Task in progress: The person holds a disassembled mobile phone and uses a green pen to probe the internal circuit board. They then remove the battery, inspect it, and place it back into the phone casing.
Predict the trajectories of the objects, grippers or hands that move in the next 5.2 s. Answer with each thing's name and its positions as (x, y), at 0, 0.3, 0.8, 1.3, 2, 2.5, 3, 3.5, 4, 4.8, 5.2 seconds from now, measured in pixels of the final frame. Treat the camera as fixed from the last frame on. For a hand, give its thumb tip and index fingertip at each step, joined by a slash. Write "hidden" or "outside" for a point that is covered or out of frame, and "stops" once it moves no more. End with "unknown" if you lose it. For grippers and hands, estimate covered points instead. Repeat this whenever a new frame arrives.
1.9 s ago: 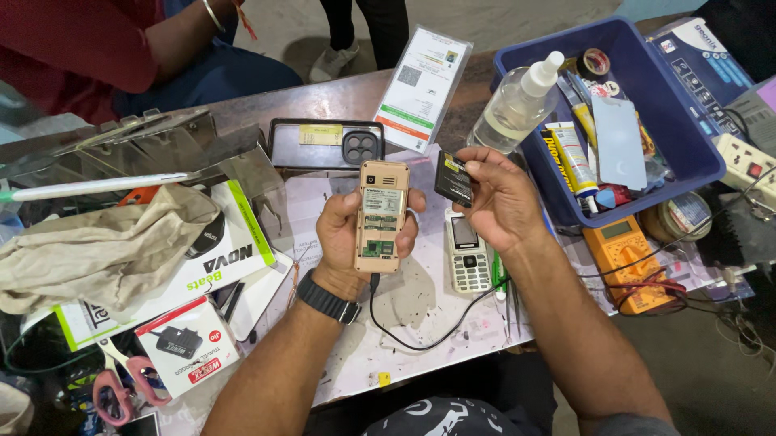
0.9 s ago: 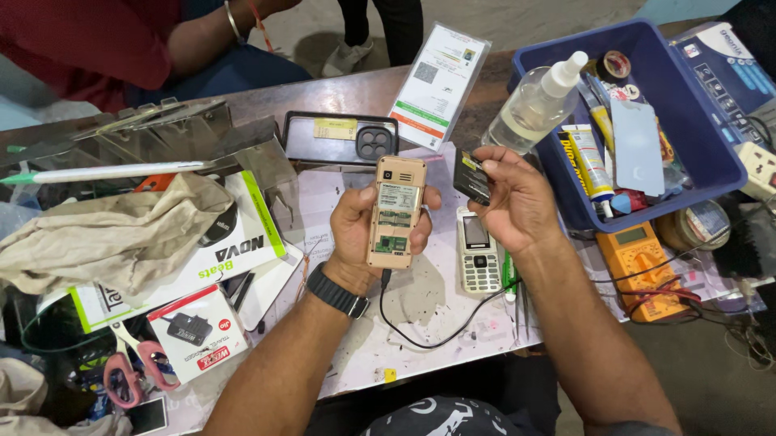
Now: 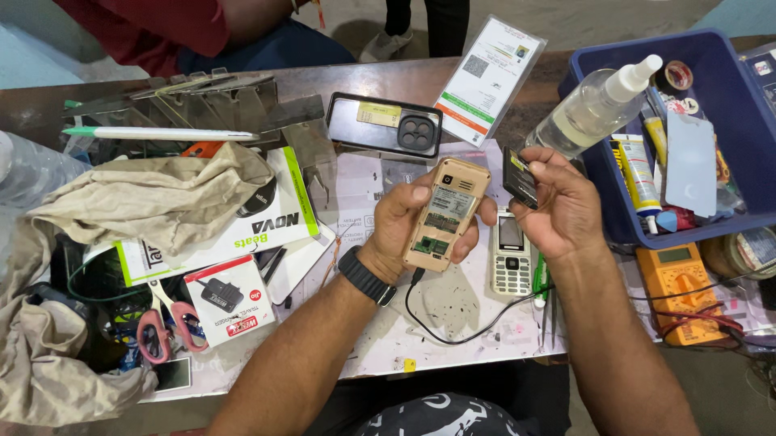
gold mobile phone with open back: (446, 214) (447, 215) (446, 214) (444, 208) (444, 206) (441, 207) (444, 211) (443, 214) (457, 199) (454, 190) (437, 180)
black phone battery: (520, 179) (519, 180) (518, 179) (520, 179) (523, 183) (528, 208) (529, 211) (525, 212) hidden hidden (449, 239)
green pen-shaped tool: (541, 280) (541, 280) (541, 280) (541, 280) (541, 280) (541, 280) (541, 280) (541, 280) (541, 280) (545, 245) (576, 209)
left hand: (421, 188)/(479, 170) (424, 190)/(480, 171) (423, 187)/(479, 167) (417, 183)/(472, 162) (419, 182)/(472, 163) (413, 190)/(470, 170) (417, 197)/(473, 175) (417, 200)/(472, 180) (437, 179)/(481, 168) (435, 160)/(479, 160) (414, 147)/(462, 153)
right hand: (539, 166)/(531, 156) (537, 167)/(529, 156) (537, 167)/(529, 156) (540, 166)/(532, 154) (544, 167)/(535, 155) (544, 180)/(527, 172) (545, 179)/(526, 174) (542, 181)/(524, 174) (487, 193)/(491, 179) (537, 233)/(559, 238) (590, 201)/(590, 199)

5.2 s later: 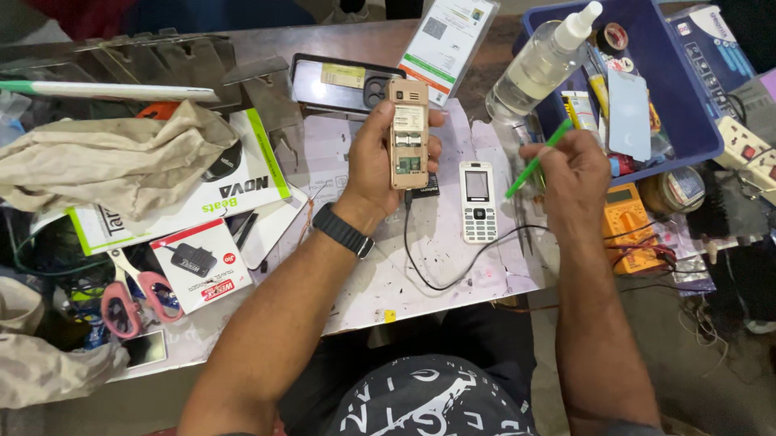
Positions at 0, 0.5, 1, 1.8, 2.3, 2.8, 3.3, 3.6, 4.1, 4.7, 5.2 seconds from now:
gold mobile phone with open back: (409, 134) (390, 128) (375, 116) (421, 134) (421, 143) (427, 152) (429, 156) stops
green pen-shaped tool: (538, 159) (440, 187) (455, 194) (458, 192) (475, 215) (468, 229) (571, 219) (504, 198) (491, 203) stops
left hand: (385, 100)/(431, 107) (359, 108)/(385, 102) (341, 95)/(378, 86) (392, 101)/(439, 97) (392, 110)/(440, 108) (402, 122)/(442, 124) (408, 125)/(444, 122) (405, 129)/(439, 123) (407, 130)/(441, 123) (409, 132)/(441, 132) (406, 133)/(436, 138)
right hand: (550, 150)/(550, 149) (411, 188)/(418, 183) (422, 197)/(434, 192) (462, 212)/(450, 188) (491, 229)/(463, 217) (480, 247)/(468, 245) (535, 234)/(523, 202) (481, 206)/(469, 186) (451, 212)/(452, 196) stops

